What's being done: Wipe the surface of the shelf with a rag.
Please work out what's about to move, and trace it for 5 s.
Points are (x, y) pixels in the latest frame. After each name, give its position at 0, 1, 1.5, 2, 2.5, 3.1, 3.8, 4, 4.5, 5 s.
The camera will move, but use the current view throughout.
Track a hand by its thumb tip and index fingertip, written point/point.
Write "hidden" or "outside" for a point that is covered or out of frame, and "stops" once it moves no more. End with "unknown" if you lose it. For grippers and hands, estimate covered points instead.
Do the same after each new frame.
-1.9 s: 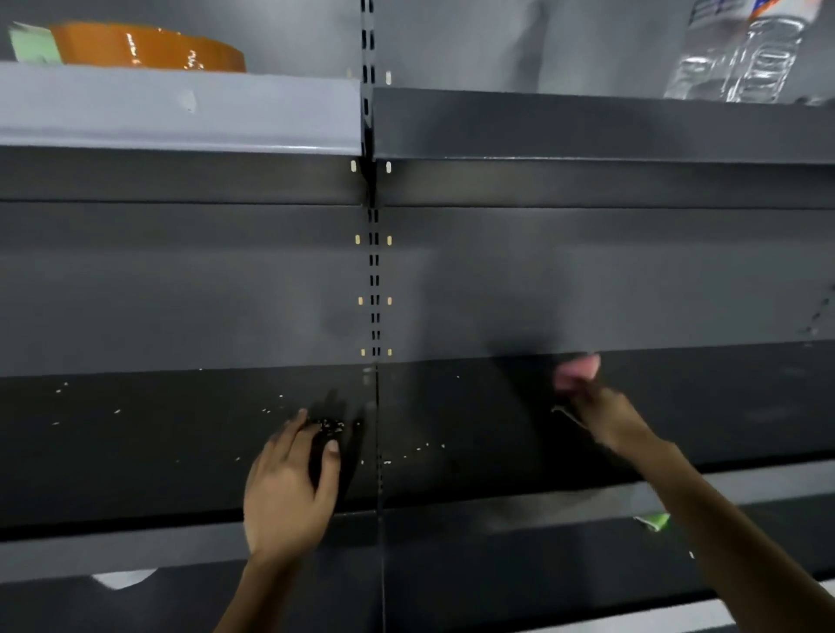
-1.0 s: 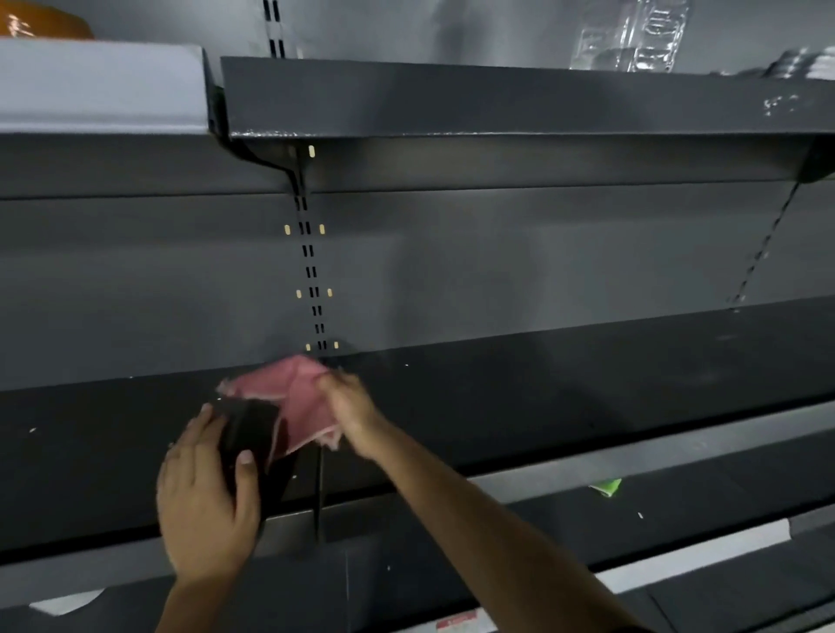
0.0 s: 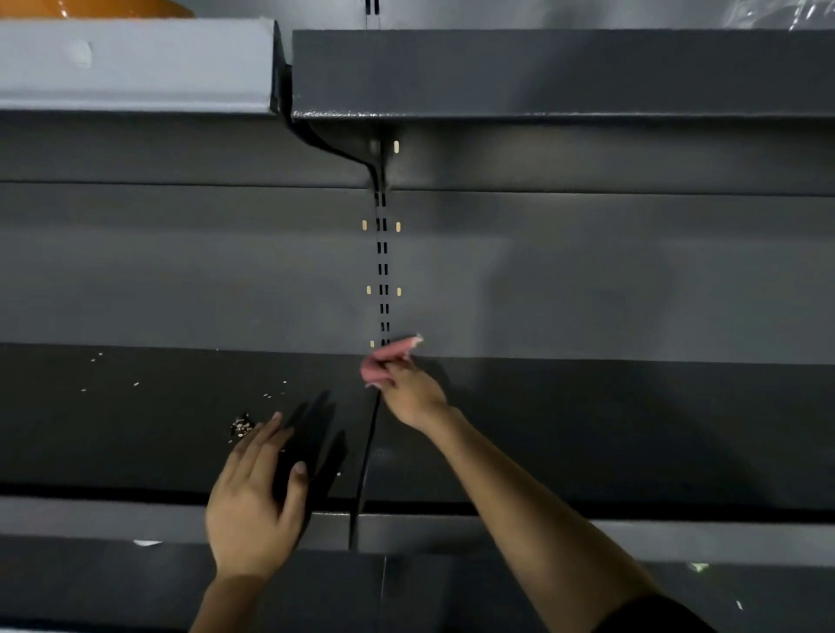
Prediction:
pink rag: (388, 358) (501, 392) (265, 429) (325, 404) (533, 424) (151, 435) (484, 455) (593, 463) (363, 352) (254, 362)
pile of crumbs and grains: (241, 427) (241, 427) (192, 428) (161, 434) stops
left hand: (297, 459)/(293, 433) (157, 452)/(168, 428) (127, 450)/(151, 435) (117, 451)/(145, 435) (118, 452)/(147, 438) (61, 449)/(111, 416) (60, 444)/(86, 419) (83, 451)/(109, 423) (66, 449)/(94, 417) (62, 447)/(91, 424)
right hand: (382, 379)/(380, 366) (500, 420)/(492, 397) (251, 458)/(254, 430) (335, 390)/(334, 406) (541, 456)/(534, 432) (129, 474)/(142, 447) (508, 431)/(493, 437) (581, 431)/(591, 463) (359, 370)/(363, 354) (266, 347)/(267, 357)

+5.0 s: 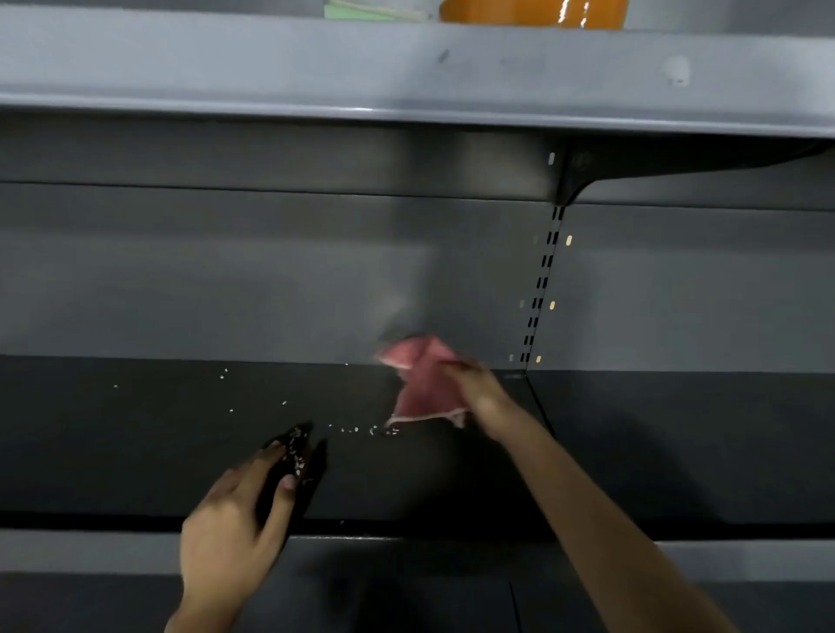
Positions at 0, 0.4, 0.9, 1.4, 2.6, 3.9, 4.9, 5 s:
pink rag: (424, 378) (660, 374) (385, 366) (351, 371) (468, 385) (401, 368) (362, 369) (368, 366)
left hand: (288, 477)/(287, 449) (288, 473)/(290, 456) (269, 484)/(287, 454) (118, 460)/(134, 441) (115, 471)/(142, 461) (120, 476)/(143, 475) (137, 480)/(157, 477) (141, 483)/(162, 478)
right hand: (441, 363)/(432, 373) (651, 358)/(655, 366) (380, 382)/(377, 368) (368, 387)/(349, 370) (480, 372)/(475, 376) (403, 390)/(398, 382) (366, 390)/(354, 375) (363, 382)/(358, 369)

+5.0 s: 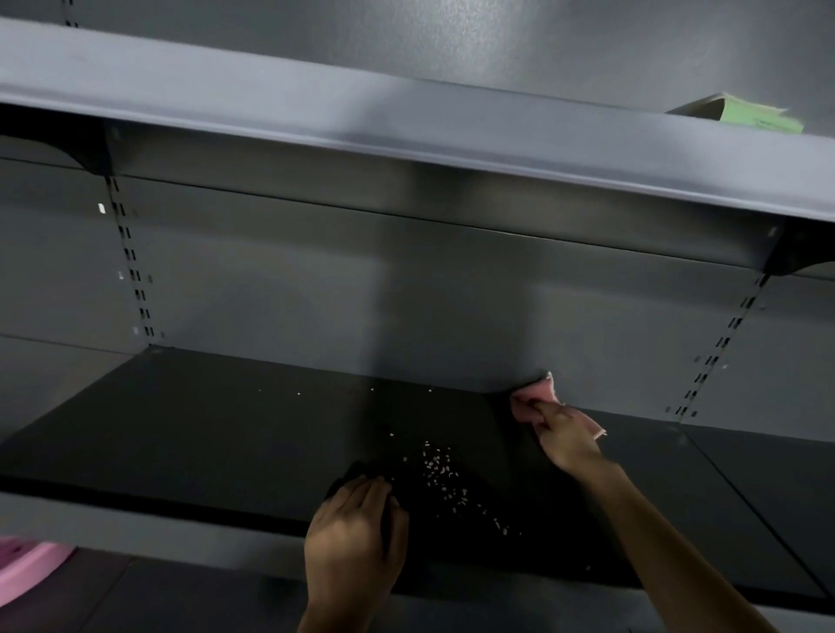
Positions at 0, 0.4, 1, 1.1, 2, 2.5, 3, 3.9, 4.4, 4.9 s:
pink rag: (538, 402) (351, 398) (502, 395) (455, 388) (501, 397) (439, 409) (476, 441) (541, 473) (631, 483) (552, 536)
left hand: (391, 502)/(391, 497) (388, 505)/(387, 492) (392, 493)/(395, 489) (394, 494)/(397, 490) (391, 504)/(396, 496) (310, 464)/(313, 460) (316, 472)/(319, 474) (326, 489)/(330, 490) (319, 491)/(323, 502) (321, 489)/(323, 500)
right hand: (536, 419)/(523, 403) (362, 417)/(351, 400) (504, 412)/(497, 389) (459, 405)/(452, 380) (502, 420)/(491, 393) (457, 432)/(438, 404) (482, 475)/(480, 444) (535, 500)/(547, 493) (636, 515)/(650, 526) (574, 542)/(575, 575)

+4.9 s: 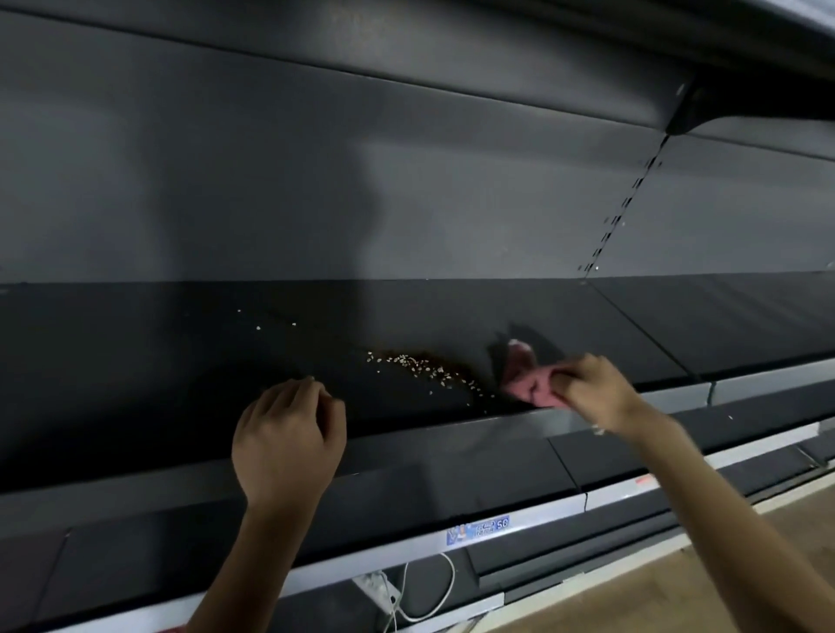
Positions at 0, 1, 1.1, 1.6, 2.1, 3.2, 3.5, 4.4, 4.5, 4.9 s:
pink rag: (532, 381) (524, 383) (479, 387) (412, 367) (439, 395) (603, 327) (542, 321) (426, 295) (494, 282) (632, 306)
pile of crumbs and grains: (423, 369) (423, 369) (423, 369) (359, 374) (317, 358) stops
left hand: (319, 395)/(318, 406) (319, 395)/(320, 411) (319, 396)/(320, 412) (317, 400)/(319, 410) (313, 388)/(313, 377) (315, 377)/(296, 355) (314, 381)/(299, 358) (329, 380)/(298, 357) stops
right hand: (552, 381)/(554, 404) (515, 377)/(513, 378) (476, 381)/(475, 400) (414, 354)/(416, 378) (447, 402)/(443, 416) (606, 312)/(599, 322) (523, 341)/(515, 327) (444, 282)/(421, 284) (515, 268)/(488, 257) (629, 285)/(620, 313)

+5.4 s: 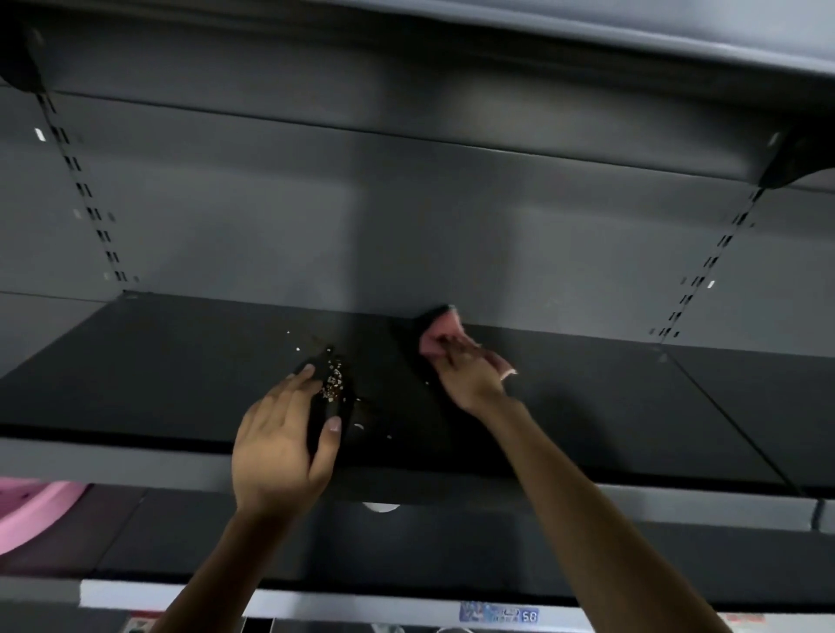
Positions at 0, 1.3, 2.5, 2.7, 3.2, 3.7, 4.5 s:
pink rag: (450, 339) (359, 368) (517, 379) (494, 348) (211, 310) (421, 313) (270, 308)
pile of crumbs and grains: (334, 381) (314, 384) (154, 370) stops
left hand: (329, 413)/(316, 385) (127, 384)/(124, 361) (70, 381)/(88, 364) (68, 383)/(88, 363) (65, 383)/(85, 365) (66, 385)/(96, 365) (72, 387)/(93, 356)
right hand: (439, 351)/(442, 335) (334, 383)/(344, 365) (477, 358)/(503, 368) (485, 356)/(496, 365) (197, 324)/(210, 320) (390, 304)/(414, 290) (252, 325)/(263, 302)

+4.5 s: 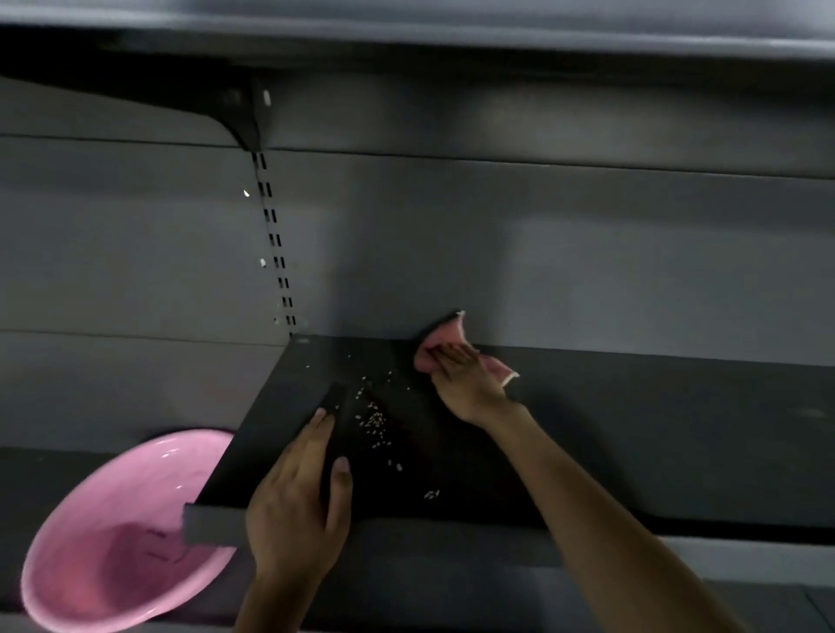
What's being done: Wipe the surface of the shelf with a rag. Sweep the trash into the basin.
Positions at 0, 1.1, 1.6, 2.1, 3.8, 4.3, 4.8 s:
pink rag: (450, 348) (548, 458) (360, 427) (477, 459) (449, 395) (186, 458) (226, 451)
pink plastic basin: (128, 535) (128, 535) (128, 535) (128, 535) (180, 555) (226, 570) (229, 550)
pile of crumbs and grains: (374, 423) (374, 423) (367, 412) (387, 404) (387, 404) (181, 524) (41, 629)
left hand: (340, 454)/(333, 416) (251, 467)/(262, 429) (248, 489)/(251, 442) (234, 477)/(242, 445) (83, 617)/(90, 622) (89, 576)/(95, 586) (83, 560)/(90, 565)
right hand: (438, 367)/(437, 341) (553, 496)/(558, 477) (364, 450)/(371, 435) (482, 488)/(484, 453) (437, 417)/(450, 392) (212, 471)/(174, 449) (233, 419)/(213, 426)

